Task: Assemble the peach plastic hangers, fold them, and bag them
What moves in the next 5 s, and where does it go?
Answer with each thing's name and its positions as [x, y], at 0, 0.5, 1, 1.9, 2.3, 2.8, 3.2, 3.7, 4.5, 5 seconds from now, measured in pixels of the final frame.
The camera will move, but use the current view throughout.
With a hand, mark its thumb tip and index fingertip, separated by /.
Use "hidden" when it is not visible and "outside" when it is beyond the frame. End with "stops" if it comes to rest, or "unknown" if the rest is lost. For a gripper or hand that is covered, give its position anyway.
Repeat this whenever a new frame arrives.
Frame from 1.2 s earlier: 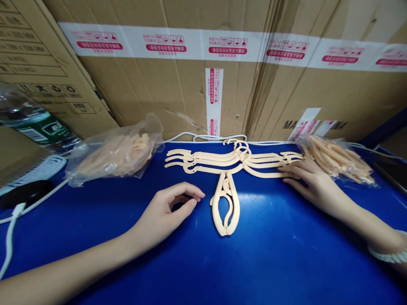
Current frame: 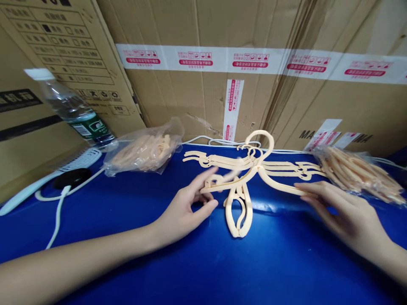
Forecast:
peach plastic folding hanger: [239, 208] [239, 208] [239, 208] [239, 208] [239, 208] [239, 208] [239, 208] [239, 207] [232, 200] [233, 201]
peach plastic folding hanger: [258, 166] [253, 170] [255, 171] [251, 231] [249, 238] [257, 218] [261, 227] [274, 212] [260, 206] [259, 205]
left hand: [215, 199]/[218, 169] [211, 193]/[218, 180] [216, 192]/[222, 178] [230, 216]/[228, 184] [232, 219]/[219, 205] [239, 245]/[246, 208] [229, 254]/[248, 211] [228, 263]/[250, 249] [230, 259]/[245, 234] [225, 247]/[239, 235]
right hand: [307, 200]/[298, 189] [332, 204]/[319, 185] [309, 198]/[306, 182] [280, 238]/[278, 236] [279, 273]/[254, 232] [287, 263]/[264, 217] [290, 256]/[265, 216] [276, 246]/[264, 196] [278, 248]/[255, 217] [281, 247]/[261, 219]

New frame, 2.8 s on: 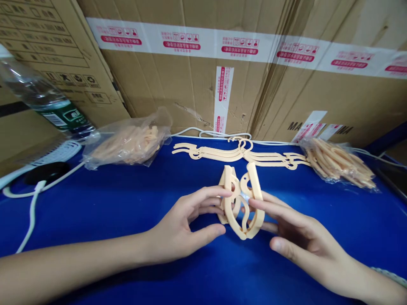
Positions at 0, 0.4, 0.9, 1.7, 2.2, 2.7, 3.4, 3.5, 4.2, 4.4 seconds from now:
peach plastic folding hanger: [244, 203] [247, 212] [261, 198] [248, 194] [247, 193] stops
left hand: [226, 230]/[234, 195] [217, 238]/[235, 198] [216, 247]/[237, 233] [219, 243]/[233, 220] [214, 233]/[227, 221] [212, 224]/[224, 215] [201, 188]/[193, 194] [202, 189]/[192, 195] [201, 184]/[185, 215] [196, 178]/[184, 220]
right hand: [270, 242]/[251, 203] [273, 236]/[252, 202] [262, 230]/[253, 184] [264, 231]/[243, 204] [266, 230]/[248, 206] [267, 231]/[246, 211] [273, 218]/[288, 230] [274, 218]/[289, 230] [277, 211]/[287, 224] [276, 215]/[291, 227]

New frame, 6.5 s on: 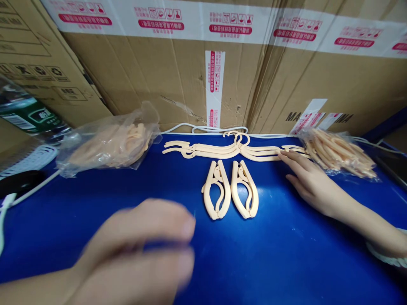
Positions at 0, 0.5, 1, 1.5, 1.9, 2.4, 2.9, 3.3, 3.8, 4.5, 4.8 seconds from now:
peach plastic folding hanger: [240, 152] [240, 152] [242, 153] [263, 129] [260, 137] [236, 161] [239, 162] [239, 161] [244, 210] [237, 227] [242, 225]
right hand: [287, 173]/[276, 154] [286, 173]/[276, 154] [284, 169]/[277, 163] [300, 165]/[302, 164] [299, 177]/[293, 169] [293, 192]/[278, 176] [316, 185]/[298, 171] [300, 182]/[292, 164] [292, 181]/[283, 169] [269, 260]/[244, 220] [270, 263]/[246, 218]

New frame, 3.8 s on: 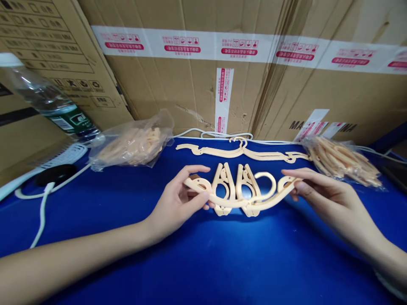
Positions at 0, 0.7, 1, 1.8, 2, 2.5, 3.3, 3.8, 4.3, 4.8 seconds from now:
peach plastic folding hanger: [223, 188] [223, 188] [223, 188] [223, 188] [223, 188] [220, 188] [214, 185] [212, 185] stops
peach plastic folding hanger: [248, 189] [248, 189] [248, 189] [248, 189] [248, 189] [244, 190] [237, 184] [236, 183] [234, 180] [233, 182]
peach plastic folding hanger: [247, 202] [242, 214] [245, 212] [281, 188] [277, 190] [270, 190] [263, 192] [260, 188] [257, 185] [257, 184]
left hand: [213, 191]/[208, 171] [221, 216]/[219, 212] [225, 233]/[240, 209] [218, 232]/[233, 213] [220, 239]/[239, 220] [226, 269]/[244, 221] [222, 249]/[237, 214] [220, 234]/[227, 211] [220, 238]/[232, 201] [220, 245]/[238, 210]
right hand: [291, 183]/[284, 172] [269, 250]/[247, 216] [270, 254]/[248, 214] [287, 204]/[270, 183] [281, 215]/[269, 183] [275, 217]/[263, 183] [273, 217]/[257, 194] [274, 210]/[257, 197] [273, 212]/[255, 196] [270, 216]/[252, 195]

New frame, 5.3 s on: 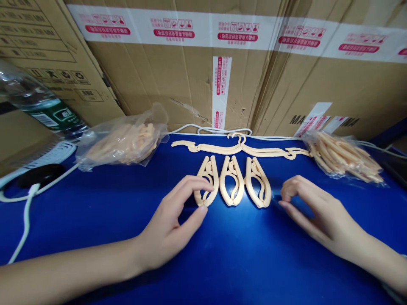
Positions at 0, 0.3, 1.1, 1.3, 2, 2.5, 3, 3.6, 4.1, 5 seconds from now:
peach plastic folding hanger: [242, 147] [242, 147] [242, 147] [242, 147] [244, 148] [252, 149] [251, 150] [255, 145] [250, 152] [240, 157]
left hand: [204, 206]/[215, 193] [198, 191]/[202, 183] [199, 191]/[202, 183] [200, 191]/[203, 184] [198, 192]/[202, 185] [198, 192]/[201, 186] [192, 181]/[191, 170] [191, 162]/[174, 133] [210, 196]/[216, 173] [198, 178]/[203, 173]
right hand: [283, 203]/[284, 205] [286, 201]/[298, 216] [289, 183]/[296, 193] [289, 180]/[299, 187] [287, 170]/[279, 156] [285, 173]/[288, 172] [290, 169]/[291, 170] [303, 172]/[305, 171] [305, 178]/[305, 174] [299, 181]/[295, 163]

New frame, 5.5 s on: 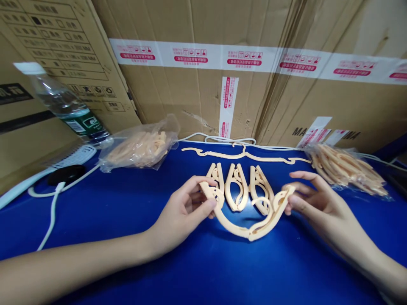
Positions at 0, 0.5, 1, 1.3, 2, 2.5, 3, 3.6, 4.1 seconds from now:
peach plastic folding hanger: [249, 230] [238, 223] [244, 222] [248, 218] [248, 222] [253, 213] [293, 188] [284, 190] [282, 191]
left hand: [217, 197]/[217, 187] [224, 207]/[214, 189] [223, 216]/[227, 211] [229, 239]/[245, 211] [230, 280]/[246, 201] [224, 257]/[242, 208] [222, 278]/[247, 225] [215, 241]/[238, 220] [218, 222]/[229, 193]
right hand: [289, 194]/[288, 179] [278, 260]/[252, 219] [276, 257]/[252, 222] [275, 249]/[253, 219] [281, 254]/[255, 222] [282, 248]/[258, 216] [293, 194]/[282, 178] [286, 217]/[275, 181] [282, 218]/[272, 183]

